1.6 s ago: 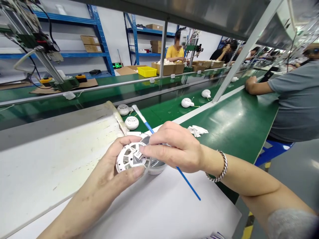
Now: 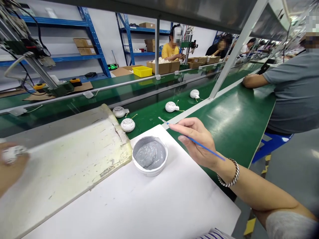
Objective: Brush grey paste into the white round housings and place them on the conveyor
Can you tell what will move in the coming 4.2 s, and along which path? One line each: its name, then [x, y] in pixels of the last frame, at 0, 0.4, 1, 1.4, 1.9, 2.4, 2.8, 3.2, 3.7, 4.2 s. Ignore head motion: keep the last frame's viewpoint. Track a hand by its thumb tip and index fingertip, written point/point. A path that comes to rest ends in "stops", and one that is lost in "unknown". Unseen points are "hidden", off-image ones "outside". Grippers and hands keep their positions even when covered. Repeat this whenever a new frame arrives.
blue-handled brush: [191, 139] [177, 134] [169, 136] [165, 131] [166, 132] [162, 125] [151, 136] [164, 182] [166, 124] [157, 168]
white round housing: [128, 125] [128, 125] [120, 114] [101, 131] [113, 145] [109, 157] [113, 161] [114, 162] [111, 164] [121, 184]
right hand: [179, 136]/[169, 128] [168, 138]/[166, 138] [162, 141]/[162, 142] [166, 123]/[167, 127] [167, 124]/[169, 127] [164, 117]/[167, 121] [146, 135]/[152, 133] [147, 180]/[147, 188] [167, 123]/[166, 124] [138, 167]/[131, 169]

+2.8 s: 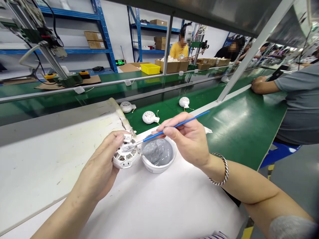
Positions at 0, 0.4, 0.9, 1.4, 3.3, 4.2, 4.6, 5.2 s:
blue-handled brush: [167, 131] [179, 178] [187, 120] [172, 163] [187, 135] [175, 131] [175, 130] [177, 128]
white round housing: [127, 152] [128, 154] [125, 155] [137, 176] hidden hidden hidden hidden
white round housing: [149, 118] [149, 118] [149, 118] [149, 118] [149, 118] [123, 116] [131, 125] [136, 141]
left hand: [123, 135]/[130, 136] [126, 137]/[131, 138] [122, 136]/[130, 137] [133, 150]/[146, 150] [114, 124]/[115, 122] [118, 116]/[110, 108] [126, 132]/[117, 114] [116, 124]/[126, 127]
right hand: [163, 129]/[168, 128] [162, 174]/[161, 182] [188, 119]/[187, 120] [153, 160]/[145, 162] [176, 139]/[175, 139] [171, 128]/[174, 129] [178, 124]/[179, 126] [181, 122]/[180, 125]

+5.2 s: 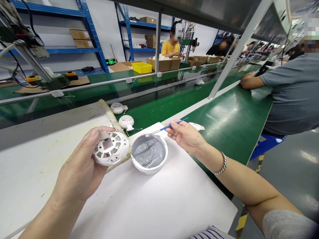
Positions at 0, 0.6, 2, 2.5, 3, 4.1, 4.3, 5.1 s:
blue-handled brush: [167, 127] [150, 122] [152, 149] [181, 127] [168, 138] [164, 128] [165, 128] [167, 126]
white round housing: [126, 121] [126, 121] [126, 121] [126, 121] [129, 122] [99, 136] [104, 141] [105, 157]
left hand: [100, 128]/[112, 130] [107, 132]/[117, 132] unknown
right hand: [171, 121]/[170, 125] [148, 117]/[155, 119] [147, 148]/[131, 159] [171, 130]/[171, 129] [163, 139]/[159, 145] [168, 122]/[170, 124] [169, 123]/[171, 124] [171, 123]/[174, 122]

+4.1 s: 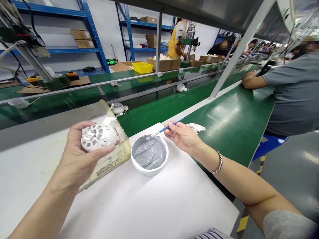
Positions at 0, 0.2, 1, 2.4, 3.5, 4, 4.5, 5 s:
blue-handled brush: [165, 129] [166, 129] [168, 127] [175, 127] [209, 133] [183, 145] [174, 134] [167, 130]
white round housing: [99, 137] [104, 143] [105, 160] [107, 161] hidden hidden hidden hidden
white round housing: [118, 108] [118, 108] [118, 108] [118, 108] [118, 108] [122, 108] [112, 114] [88, 128]
left hand: [114, 146]/[95, 125] [124, 150]/[104, 128] [112, 159]/[108, 137] [119, 154]/[114, 142] unknown
right hand: [169, 123]/[170, 125] [170, 124]/[171, 125] [171, 124]/[175, 123] [169, 130]/[179, 127] [189, 133]/[196, 132] [174, 145]/[173, 150] [170, 138]/[174, 136] [170, 125]/[172, 127]

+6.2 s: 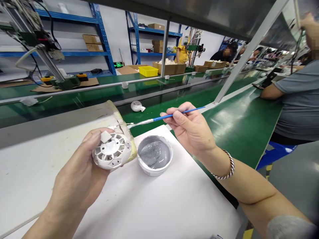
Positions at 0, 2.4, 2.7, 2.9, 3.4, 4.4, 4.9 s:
blue-handled brush: [166, 116] [196, 136] [198, 134] [185, 148] [178, 146] [176, 130] [174, 131]
white round housing: [137, 106] [137, 106] [137, 106] [137, 107] [142, 99] hidden [128, 125]
right hand: [174, 113]/[180, 113] [186, 133]/[182, 127] [182, 138]/[180, 135] [176, 145]/[171, 148] [171, 147]/[167, 149] [178, 123]/[179, 128] [177, 126]/[179, 129]

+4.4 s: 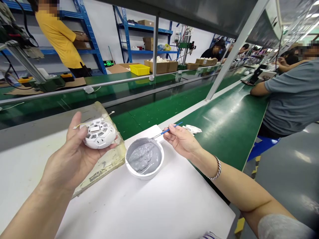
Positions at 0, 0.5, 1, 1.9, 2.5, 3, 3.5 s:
blue-handled brush: [165, 131] [164, 132] [163, 131] [167, 181] [157, 136] hidden [154, 163]
white round housing: [100, 133] [95, 135] [91, 151] [84, 171] [77, 180] hidden hidden
left hand: [88, 131]/[75, 112] [104, 136]/[98, 123] [89, 128]/[97, 132] [101, 136]/[109, 139] [101, 137]/[112, 140] [100, 142]/[119, 149] [97, 147]/[113, 145]
right hand: [168, 124]/[169, 128] [166, 127]/[169, 129] [167, 127]/[170, 127] [150, 175]/[142, 186] [149, 139]/[154, 135] [157, 141]/[142, 146] [128, 161]/[125, 165]

